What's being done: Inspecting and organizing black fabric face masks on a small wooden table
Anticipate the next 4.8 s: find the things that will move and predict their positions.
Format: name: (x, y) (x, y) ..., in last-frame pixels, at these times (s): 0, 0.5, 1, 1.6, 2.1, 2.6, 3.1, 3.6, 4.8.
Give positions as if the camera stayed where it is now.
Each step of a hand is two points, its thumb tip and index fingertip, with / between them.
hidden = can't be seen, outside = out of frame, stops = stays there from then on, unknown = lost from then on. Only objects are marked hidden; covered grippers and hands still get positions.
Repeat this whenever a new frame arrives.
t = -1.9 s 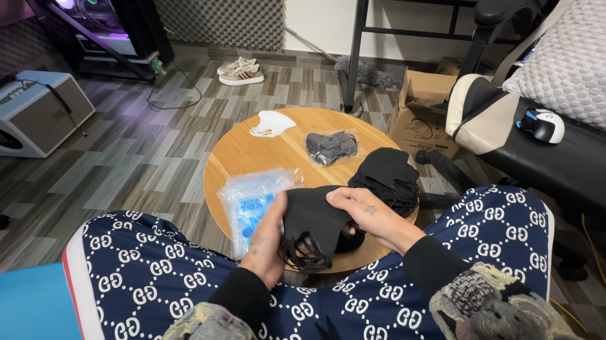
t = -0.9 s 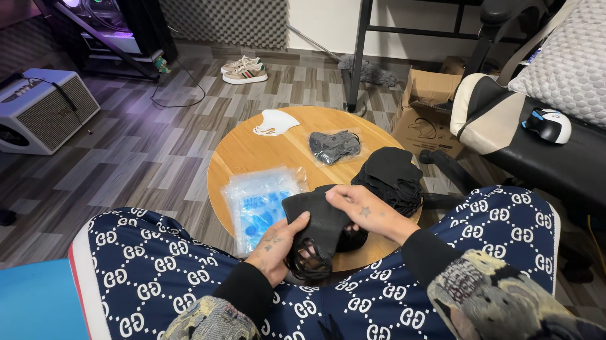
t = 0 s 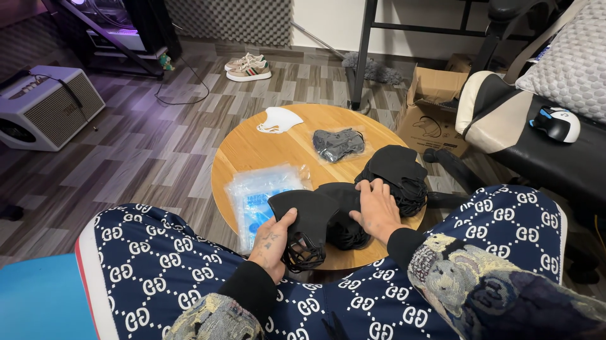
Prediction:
stack of black face masks: (303, 224) (299, 220) (306, 227) (313, 226) (318, 223) (316, 224) (313, 227) (303, 224) (302, 223)
black face mask: (341, 200) (360, 196) (316, 215) (315, 214) hidden hidden hidden hidden hidden
left hand: (293, 209)/(301, 208) (298, 202)/(289, 207) (305, 200)/(310, 206) (294, 191)/(320, 200) (289, 189)/(305, 190) (282, 187)/(298, 184) (312, 207)/(312, 216) (304, 204)/(293, 212) (295, 208)/(302, 208)
right hand: (352, 214)/(359, 190) (377, 183)/(376, 181) (332, 201)/(335, 198) (329, 194)/(333, 192) (328, 187)/(326, 204) (328, 193)/(321, 208) (332, 187)/(328, 195) (350, 217)/(356, 191) (369, 186)/(365, 185)

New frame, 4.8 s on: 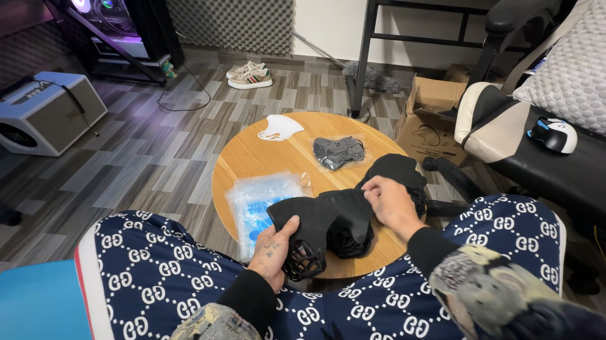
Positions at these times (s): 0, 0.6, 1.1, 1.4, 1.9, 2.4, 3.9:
stack of black face masks: (303, 231) (300, 235) (307, 238) (313, 234) (318, 229) (318, 235) (308, 235)
black face mask: (347, 210) (317, 227) (313, 221) (315, 222) hidden hidden hidden
left hand: (295, 216)/(303, 216) (302, 217)/(306, 211) (306, 211)/(316, 216) (296, 201)/(320, 211) (281, 193)/(296, 188) (283, 196)/(299, 193) (298, 217)/(306, 222)
right hand: (369, 193)/(365, 193) (336, 206)/(336, 206) (332, 200)/(336, 202) (333, 202)/(339, 204) (334, 199)/(330, 215) (331, 203)/(322, 217) (354, 202)/(358, 193)

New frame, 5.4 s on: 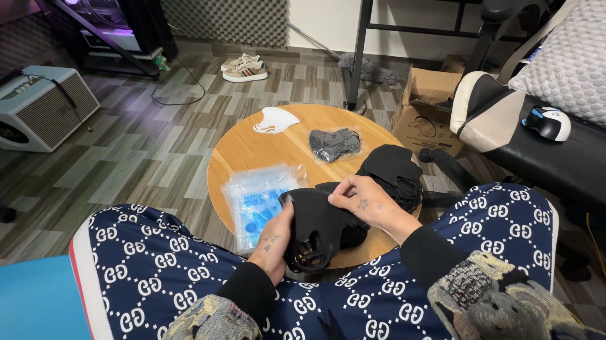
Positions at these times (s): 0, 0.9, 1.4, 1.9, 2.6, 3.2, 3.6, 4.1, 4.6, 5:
stack of black face masks: (312, 228) (317, 221) (318, 217) (301, 217) (291, 215) (289, 212) (299, 223) (310, 220) (317, 221) (320, 220)
black face mask: hidden hidden hidden hidden (336, 198) (362, 192) (308, 211) (311, 208) hidden hidden
left hand: (306, 187)/(309, 202) (287, 187)/(299, 179) (297, 177)/(301, 187) (295, 207)/(297, 204) (298, 195)/(281, 200) (297, 195)/(283, 198) (304, 198)/(301, 200) (306, 182)/(305, 193) (314, 196)/(320, 206) (288, 186)/(298, 178)
right hand: (332, 200)/(334, 197) (329, 192)/(322, 207) (329, 187)/(323, 198) (335, 188)/(331, 198) (349, 207)/(355, 183) (380, 182)/(376, 178) (332, 200)/(334, 197) (331, 196)/(334, 193) (328, 186)/(324, 198) (330, 188)/(322, 207)

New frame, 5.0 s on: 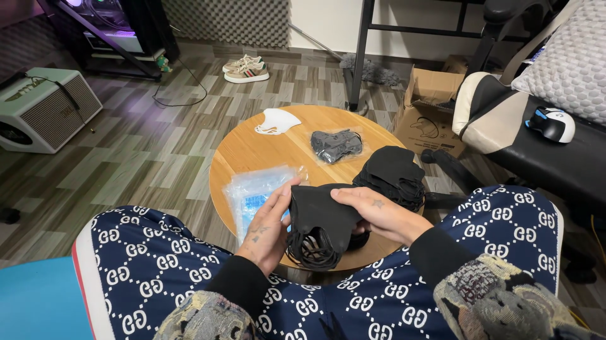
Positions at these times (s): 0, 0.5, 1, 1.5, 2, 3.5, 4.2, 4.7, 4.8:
stack of black face masks: (321, 224) (320, 225) (326, 209) (340, 200) (341, 201) (344, 198) (356, 167) (344, 197) (338, 207)
clear plastic bag: hidden hidden hidden (271, 210) (272, 209) (278, 205) (295, 202) (289, 201) (289, 202)
left hand: (289, 189)/(299, 182) (305, 181)/(307, 190) (319, 201)/(312, 207) (255, 204)/(230, 211) (249, 209)/(226, 208) (271, 173)/(260, 173) (302, 184)/(293, 185) (325, 195)/(320, 189) (325, 193)/(319, 187)
right hand: (331, 192)/(323, 211) (331, 189)/(326, 206) (335, 182)/(333, 188) (344, 188)/(349, 186) (346, 188)/(354, 188) (348, 185)/(351, 179) (360, 161)/(364, 154) (330, 194)/(331, 186) (330, 201)/(333, 194)

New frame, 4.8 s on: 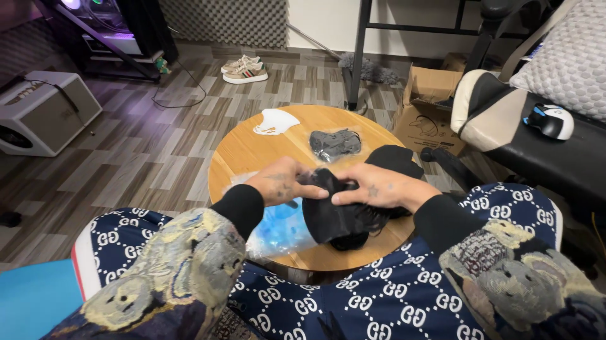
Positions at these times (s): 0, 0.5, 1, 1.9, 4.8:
stack of black face masks: (336, 208) (326, 214) (326, 201) (285, 168) hidden
clear plastic bag: (287, 203) (301, 187) (311, 200) (280, 163) hidden
left hand: (323, 194)/(317, 188) (333, 188)/(329, 159) (310, 194)/(301, 194) (280, 155)/(272, 161) (346, 206)/(355, 204)
right hand: (328, 202)/(331, 195) (334, 203)/(335, 203) (330, 195)/(326, 193) (375, 183)/(362, 183) unknown

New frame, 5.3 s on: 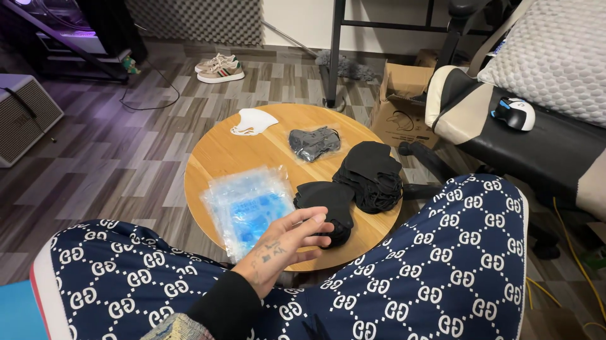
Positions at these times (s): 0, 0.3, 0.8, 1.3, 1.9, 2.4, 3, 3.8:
black face mask: (326, 199) (326, 199) (326, 199) (326, 199) (317, 202) (320, 201) (293, 213) (286, 227)
left hand: (321, 214)/(331, 212) (317, 214)/(328, 212) (287, 221)/(290, 221) (266, 233)/(249, 219) (265, 234)/(257, 214) (263, 230)/(260, 213) (313, 187)/(307, 196) (289, 208)/(274, 218)

